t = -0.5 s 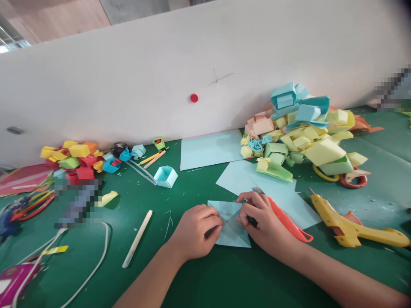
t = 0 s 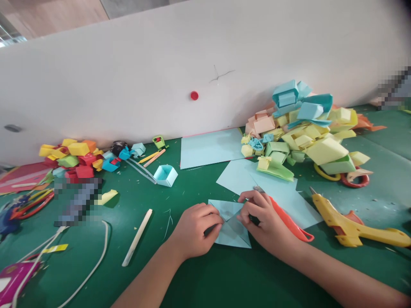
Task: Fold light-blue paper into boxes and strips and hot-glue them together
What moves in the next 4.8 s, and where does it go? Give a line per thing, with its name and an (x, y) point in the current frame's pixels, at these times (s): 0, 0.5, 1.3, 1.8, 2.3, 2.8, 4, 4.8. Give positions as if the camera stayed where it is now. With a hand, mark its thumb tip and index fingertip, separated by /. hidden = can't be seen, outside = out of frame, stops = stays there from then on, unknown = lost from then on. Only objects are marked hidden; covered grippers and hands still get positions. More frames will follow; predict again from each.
left hand: (219, 224)/(225, 227) (219, 223)/(224, 226) (224, 256)/(231, 228) (218, 222)/(217, 229) (211, 227)/(218, 230) (210, 224)/(224, 229) (207, 216)/(214, 218) (206, 215)/(217, 216)
right hand: (246, 216)/(247, 224) (243, 216)/(247, 225) (236, 239)/(230, 227) (243, 222)/(237, 224) (248, 233)/(240, 236) (241, 251)/(225, 230) (244, 243)/(229, 217) (251, 224)/(225, 214)

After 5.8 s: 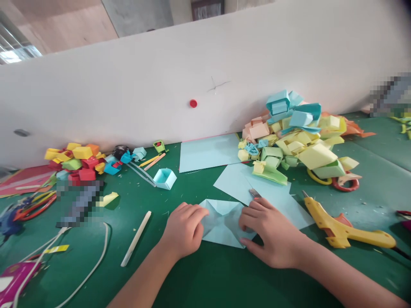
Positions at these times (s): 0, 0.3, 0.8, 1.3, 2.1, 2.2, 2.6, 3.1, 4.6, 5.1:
creased light-blue origami paper: (223, 222) (227, 223) (225, 213) (224, 211) (224, 211) (223, 211) (224, 210) (221, 207) (224, 207) (229, 208)
left hand: (198, 219)/(208, 217) (220, 249)/(226, 237) (210, 221)/(220, 207) (216, 224)/(222, 216) (211, 254)/(214, 221) (211, 248)/(214, 218) (212, 246)/(216, 218) (214, 250)/(220, 223) (208, 242)/(220, 217) (210, 240)/(217, 214)
right hand: (243, 239)/(246, 236) (243, 238)/(244, 243) (240, 220)/(234, 219) (238, 222)/(229, 222) (240, 258)/(238, 219) (239, 258)/(239, 220) (242, 258)/(237, 221) (222, 259)/(221, 221) (221, 257)/(224, 219) (238, 259)/(243, 222)

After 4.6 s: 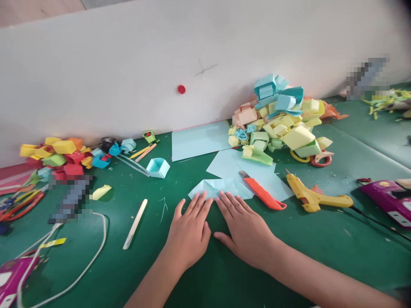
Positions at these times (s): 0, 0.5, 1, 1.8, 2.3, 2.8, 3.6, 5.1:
creased light-blue origami paper: (216, 189) (220, 190) (216, 203) (216, 214) (220, 221) (225, 230) (227, 248) (224, 228)
left hand: (203, 221)/(212, 198) (204, 219)/(210, 196) (206, 205)/(202, 197) (213, 207)/(210, 200) (214, 213)/(216, 211) (212, 223)/(222, 225) (206, 263)/(218, 240) (189, 242)/(203, 223)
right hand: (214, 231)/(216, 200) (229, 231)/(233, 201) (232, 209)/(230, 206) (239, 213)/(220, 208) (234, 214)/(224, 202) (238, 219)/(230, 222) (257, 241)/(240, 240) (267, 207)/(250, 210)

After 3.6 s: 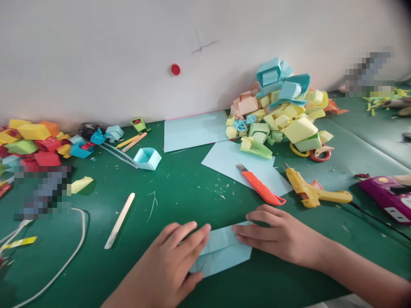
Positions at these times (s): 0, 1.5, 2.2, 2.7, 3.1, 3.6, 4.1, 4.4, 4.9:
creased light-blue origami paper: (222, 248) (220, 226) (221, 219) (228, 217) (234, 209) (236, 213) (232, 211) (229, 216) (232, 218)
left hand: (198, 266)/(213, 240) (179, 242)/(196, 221) (195, 221)/(214, 201) (202, 197)/(202, 192) (214, 178)/(212, 180) (228, 189)/(228, 190) (222, 187)/(217, 190) (222, 189)/(213, 198) (226, 195)/(231, 193)
right hand: (255, 240)/(236, 239) (266, 203)/(248, 207) (231, 208)/(221, 200) (234, 197)/(228, 199) (233, 192)/(229, 193) (237, 191)/(230, 189) (238, 186)/(234, 187) (236, 193)/(230, 196) (234, 192)/(232, 192)

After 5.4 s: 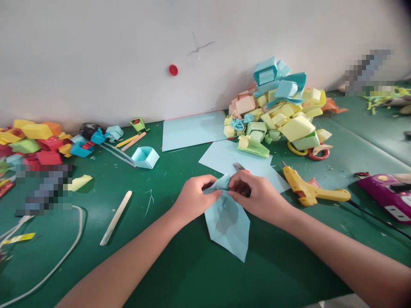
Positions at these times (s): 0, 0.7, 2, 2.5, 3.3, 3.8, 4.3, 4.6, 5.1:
creased light-blue origami paper: (227, 217) (236, 222) (237, 213) (239, 223) (241, 226) (235, 232) (230, 230) (233, 232) (233, 234)
left hand: (222, 192)/(221, 193) (222, 195)/(228, 190) (219, 188)/(216, 190) (225, 198)/(227, 202) (224, 202)/(217, 205) (220, 201)/(211, 208) (216, 198)/(220, 201) (215, 205)/(227, 204) (221, 202)/(222, 205)
right hand: (231, 193)/(232, 190) (232, 194)/(243, 199) (236, 187)/(250, 196) (238, 196)/(248, 199) (237, 199)/(242, 204) (232, 201)/(238, 204) (237, 202)/(237, 199) (243, 203)/(237, 204) (235, 208)/(230, 203)

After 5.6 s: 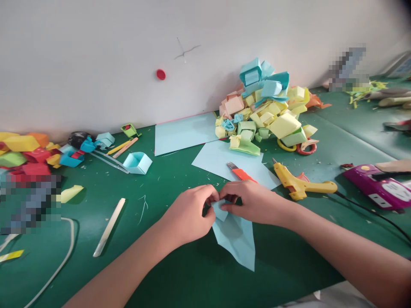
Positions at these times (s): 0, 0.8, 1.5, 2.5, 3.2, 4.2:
creased light-blue origami paper: (233, 232) (230, 234) (233, 235) (230, 240) (232, 238) (221, 212)
left hand: (210, 209)/(218, 207) (207, 204)/(217, 208) (220, 209)/(218, 208) (210, 211)/(214, 216) (209, 208)/(210, 216) (207, 199)/(208, 198)
right hand: (225, 207)/(222, 204) (235, 209)/(218, 204) (231, 206)/(224, 206) (227, 209)/(226, 214) (226, 208)/(219, 212) (229, 197)/(211, 197)

